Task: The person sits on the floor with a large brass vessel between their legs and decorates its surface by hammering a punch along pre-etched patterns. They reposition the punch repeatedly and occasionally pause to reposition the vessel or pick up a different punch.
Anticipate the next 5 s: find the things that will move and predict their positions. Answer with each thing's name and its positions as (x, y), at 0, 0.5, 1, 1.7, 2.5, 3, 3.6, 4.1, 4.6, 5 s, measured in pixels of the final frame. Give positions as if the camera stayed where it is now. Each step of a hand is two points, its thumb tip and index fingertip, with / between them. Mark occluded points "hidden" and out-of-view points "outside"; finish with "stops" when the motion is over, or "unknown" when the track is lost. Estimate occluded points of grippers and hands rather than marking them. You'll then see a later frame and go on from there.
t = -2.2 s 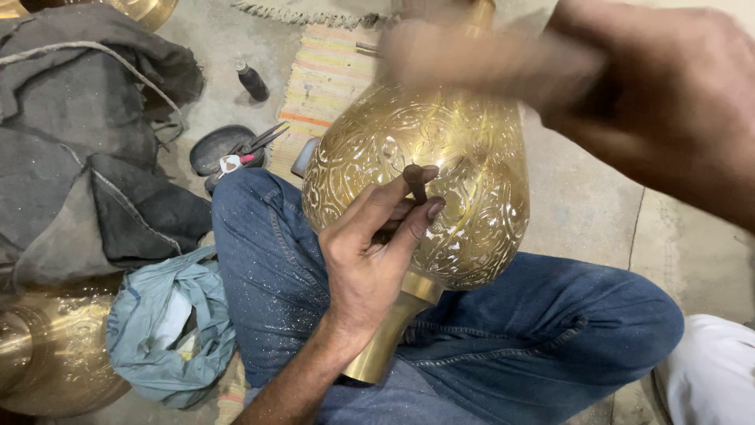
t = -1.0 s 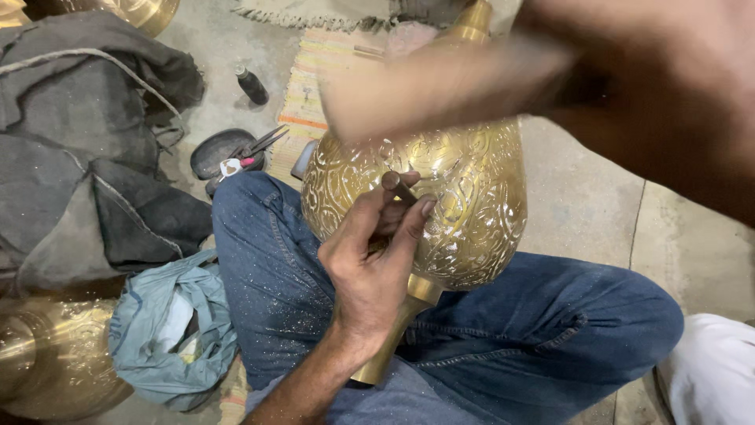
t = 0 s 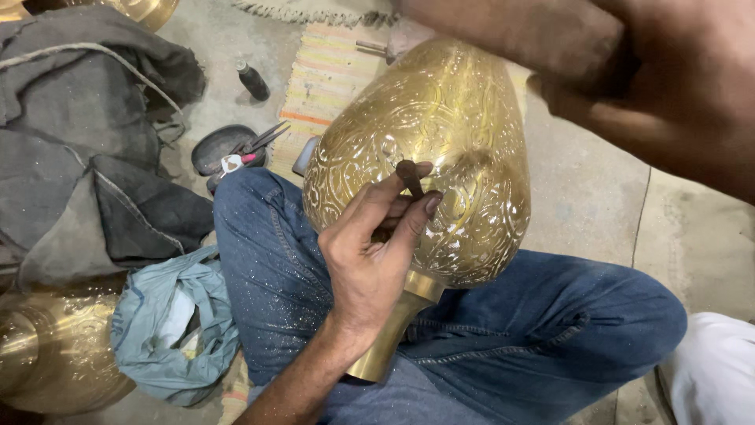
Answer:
wooden mallet stick: (537, 33) (502, 56) (499, 72) (484, 104) (496, 98) (499, 81) (602, 26) (499, 88) (504, 78) (486, 97)
right hand: (525, 98)/(522, 42) (553, 102)/(558, 69) (549, 98)/(555, 57) (520, 93)/(510, 48) (562, 91)/(571, 66) (546, 94)/(544, 43) (539, 67)/(552, 38) (546, 95)/(543, 43) (567, 98)/(573, 64) (528, 102)/(536, 57)

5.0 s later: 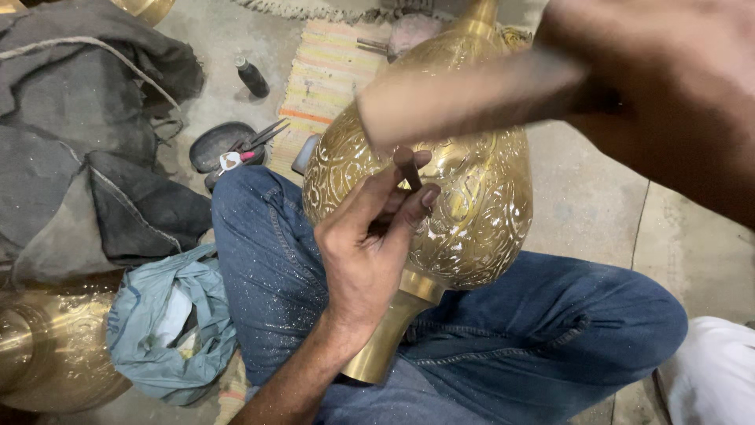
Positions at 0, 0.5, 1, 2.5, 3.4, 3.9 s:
wooden mallet stick: (490, 97) (497, 92) (577, 125) (596, 4) (481, 97) (611, 29)
dark metal punch: (409, 169) (404, 172) (247, 81) (435, 147) stops
left hand: (427, 198)/(414, 172) (421, 199)/(410, 167) (258, 80)/(248, 67) (441, 184)/(433, 146) (442, 182)/(431, 152) (451, 181)/(438, 138)
right hand: (532, 102)/(540, 56) (540, 111)/(564, 74) (544, 143)/(583, 126) (537, 38)/(573, 13) (510, 105)/(519, 70) (523, 56)/(551, 39)

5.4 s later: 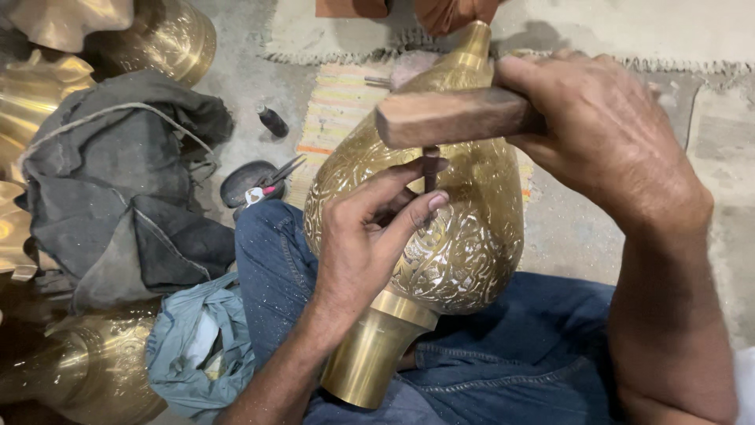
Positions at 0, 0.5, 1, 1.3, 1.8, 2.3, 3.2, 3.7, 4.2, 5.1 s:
wooden mallet stick: (466, 116) (441, 99) (451, 94) (466, 41) (471, 87) (484, 123) (468, 131) (474, 100) (458, 113) (492, 78)
dark metal punch: (431, 169) (413, 180) (416, 181) (418, 181) (423, 180) (428, 183) (431, 186) (422, 176) (419, 174) (429, 167)
right hand: (499, 121)/(509, 95) (482, 110)/(481, 65) (477, 118)/(468, 75) (481, 123)/(473, 78) (483, 130)/(485, 102) (506, 116)/(514, 92) (491, 127)/(490, 88) (501, 99)/(509, 60) (487, 113)/(475, 57) (500, 118)/(505, 95)

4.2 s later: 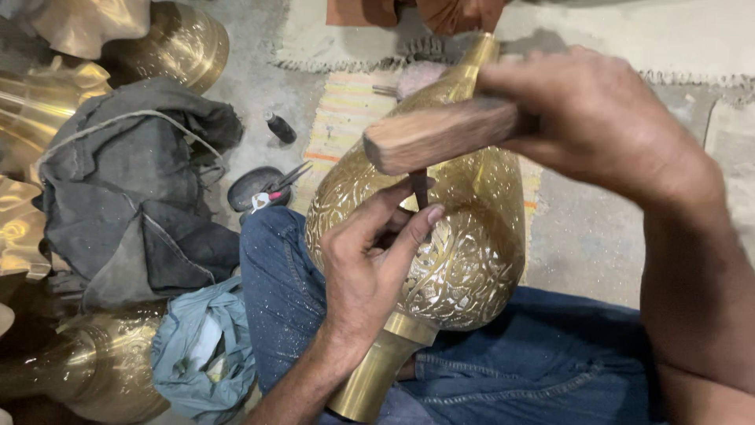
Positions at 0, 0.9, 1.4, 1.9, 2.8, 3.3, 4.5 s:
wooden mallet stick: (460, 130) (497, 94) (486, 134) (479, 137) (497, 73) (483, 116) (526, 97)
dark metal punch: (420, 189) (431, 182) (434, 189) (435, 189) (439, 186) (417, 186) (420, 188)
left hand: (433, 218)/(418, 188) (441, 217)/(428, 181) (441, 217)/(431, 185) (441, 217)/(429, 183) (438, 222)/(435, 189) (430, 213)/(419, 187) (435, 217)/(418, 182)
right hand: (489, 130)/(478, 75) (504, 133)/(509, 111) (516, 138)/(523, 116) (508, 132)/(516, 118) (515, 139)/(524, 117) (503, 116)/(506, 70) (571, 91)/(594, 55)

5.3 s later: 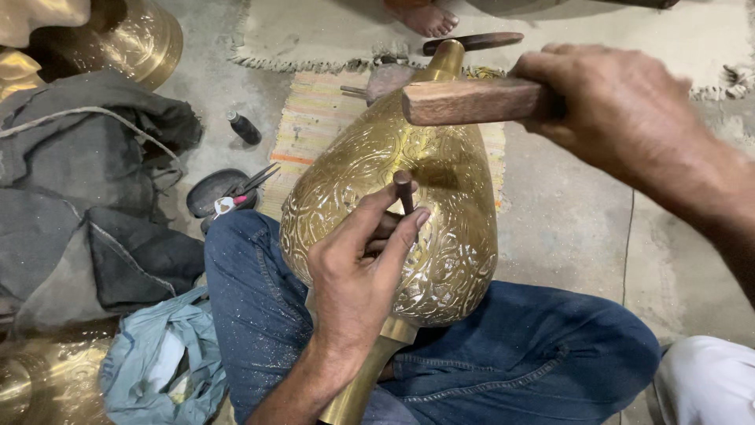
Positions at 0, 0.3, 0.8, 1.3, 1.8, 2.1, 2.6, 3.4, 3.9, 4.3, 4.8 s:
wooden mallet stick: (490, 100) (477, 82) (471, 104) (544, 55) (541, 53) (530, 63) (506, 103) (467, 130) (523, 36) (473, 114) (489, 99)
right hand: (532, 123)/(532, 87) (532, 101)/(535, 58) (510, 107)/(524, 95) (501, 112)/(498, 77) (516, 121)/(523, 99) (507, 137)/(513, 107) (508, 141)/(513, 114) (508, 128)/(504, 111) (507, 109)/(511, 78) (520, 129)/(520, 97) (510, 136)/(519, 107)

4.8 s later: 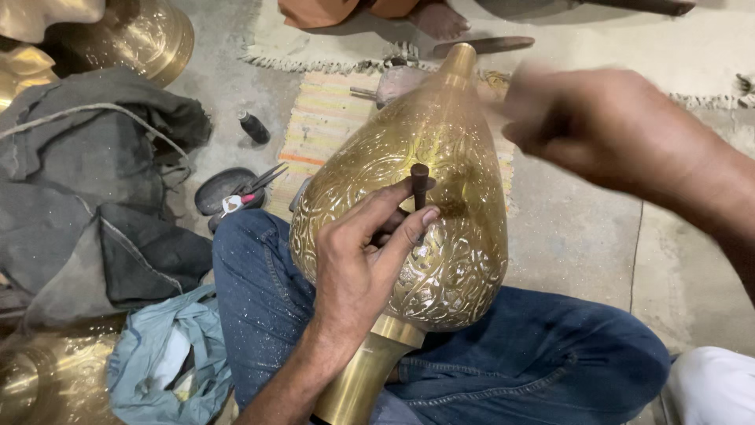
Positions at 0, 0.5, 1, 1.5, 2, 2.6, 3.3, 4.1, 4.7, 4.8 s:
wooden mallet stick: (501, 104) (513, 100) (518, 113) (484, 147) (488, 126) (490, 110) (480, 125) (487, 119) (526, 82) (486, 133)
dark metal punch: (420, 187) (423, 185) (426, 186) (424, 194) (359, 165) (415, 193) (418, 186) (423, 183) stops
left hand: (431, 220)/(420, 182) (433, 218)/(421, 184) (432, 221)/(422, 187) (427, 224)/(422, 191) (389, 196)/(381, 163) (429, 221)/(414, 190) (430, 218)/(417, 186) stops
right hand: (521, 141)/(532, 113) (517, 148)/(529, 128) (517, 154)/(534, 133) (518, 152)/(524, 126) (521, 150)/(529, 137) (531, 114)/(546, 96) (524, 125)/(536, 97) (511, 140)/(520, 111) (510, 152)/(514, 117) (520, 144)/(525, 118)

